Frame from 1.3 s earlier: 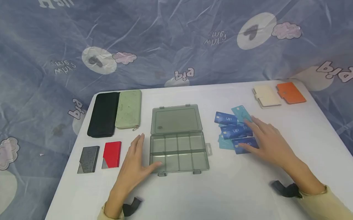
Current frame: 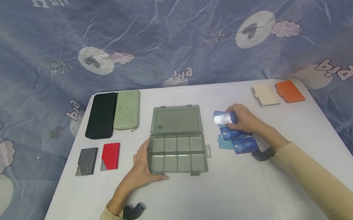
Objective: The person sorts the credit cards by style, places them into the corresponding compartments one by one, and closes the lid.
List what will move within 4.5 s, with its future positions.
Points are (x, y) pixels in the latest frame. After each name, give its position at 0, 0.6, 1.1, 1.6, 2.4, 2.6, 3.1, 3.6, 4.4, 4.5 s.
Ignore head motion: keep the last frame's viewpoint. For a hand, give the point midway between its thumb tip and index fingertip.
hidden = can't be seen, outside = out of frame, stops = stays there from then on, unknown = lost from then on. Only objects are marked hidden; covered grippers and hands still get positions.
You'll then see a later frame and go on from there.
dark blue VIP card: (226, 118) (226, 117) (199, 137) (192, 140) (190, 143) stops
dark blue VIP card: (232, 133) (232, 133) (232, 133) (232, 133) (233, 132) (233, 132) (233, 132) (234, 131) (238, 126) (233, 126)
right hand: (231, 119) (229, 118) (202, 138) (194, 142) (231, 133) (241, 132) (241, 133) (242, 131) (238, 128) (234, 128)

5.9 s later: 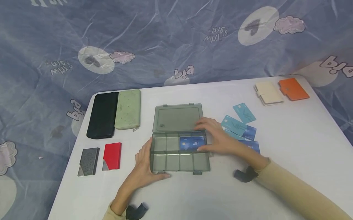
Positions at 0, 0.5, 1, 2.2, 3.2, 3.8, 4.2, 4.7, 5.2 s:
dark blue VIP card: (250, 146) (250, 146) (247, 147) (247, 137) (193, 140) (192, 142) stops
right hand: (201, 139) (248, 141) (254, 149) (247, 138) (194, 142) (196, 143) (220, 135) (254, 132) (254, 133)

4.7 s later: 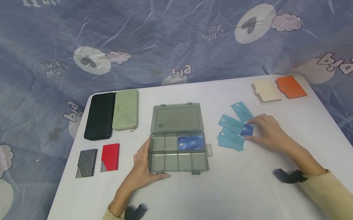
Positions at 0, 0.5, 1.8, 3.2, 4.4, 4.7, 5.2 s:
dark blue VIP card: (247, 130) (247, 130) (252, 122) (190, 140) stops
right hand: (252, 131) (252, 132) (258, 125) (197, 141) (249, 116) stops

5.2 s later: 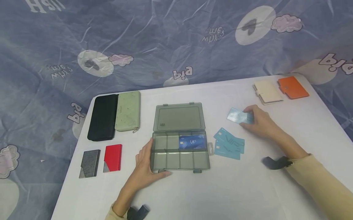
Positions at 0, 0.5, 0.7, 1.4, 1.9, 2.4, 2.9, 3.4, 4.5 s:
translucent green compartment box: (180, 137) (180, 137) (180, 137) (179, 135) (180, 135) (180, 134) (180, 128) stops
light teal VIP card: (240, 117) (241, 117) (241, 118) (195, 148) (192, 154) (192, 149) stops
left hand: (164, 155) (165, 155) (164, 155) (165, 153) (165, 153) (165, 153) (167, 149) stops
right hand: (248, 117) (246, 118) (246, 119) (201, 149) (197, 155) (209, 145) (236, 142) (233, 139) (232, 140)

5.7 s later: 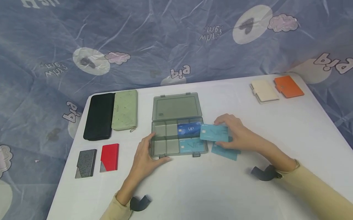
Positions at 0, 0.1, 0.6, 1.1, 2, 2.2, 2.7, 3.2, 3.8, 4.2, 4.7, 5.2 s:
light teal VIP card: (215, 133) (205, 136) (193, 143) (192, 145) (192, 145) (192, 145) (192, 145) (192, 145) (192, 145) (192, 145) (192, 145) hidden
light teal VIP card: (224, 152) (224, 152) hidden hidden (225, 146) (225, 148) (225, 148) (228, 147) (231, 148) (232, 145) (216, 140) (194, 143)
right hand: (220, 135) (211, 138) (198, 145) (202, 144) (232, 150) (232, 150) (230, 149) (231, 148) (233, 147) (235, 146) (218, 141) (197, 144)

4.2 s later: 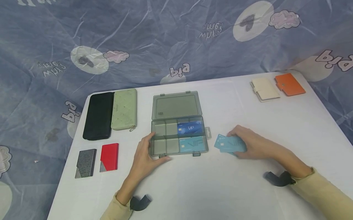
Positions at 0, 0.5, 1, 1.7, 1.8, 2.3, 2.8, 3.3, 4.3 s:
light teal VIP card: (232, 144) (216, 139) (194, 143) (191, 145) stops
light teal VIP card: (218, 145) (218, 145) (218, 145) (218, 145) (218, 145) (228, 144) (228, 145) stops
right hand: (235, 146) (219, 141) (197, 144) (206, 140) (215, 137) (235, 145) stops

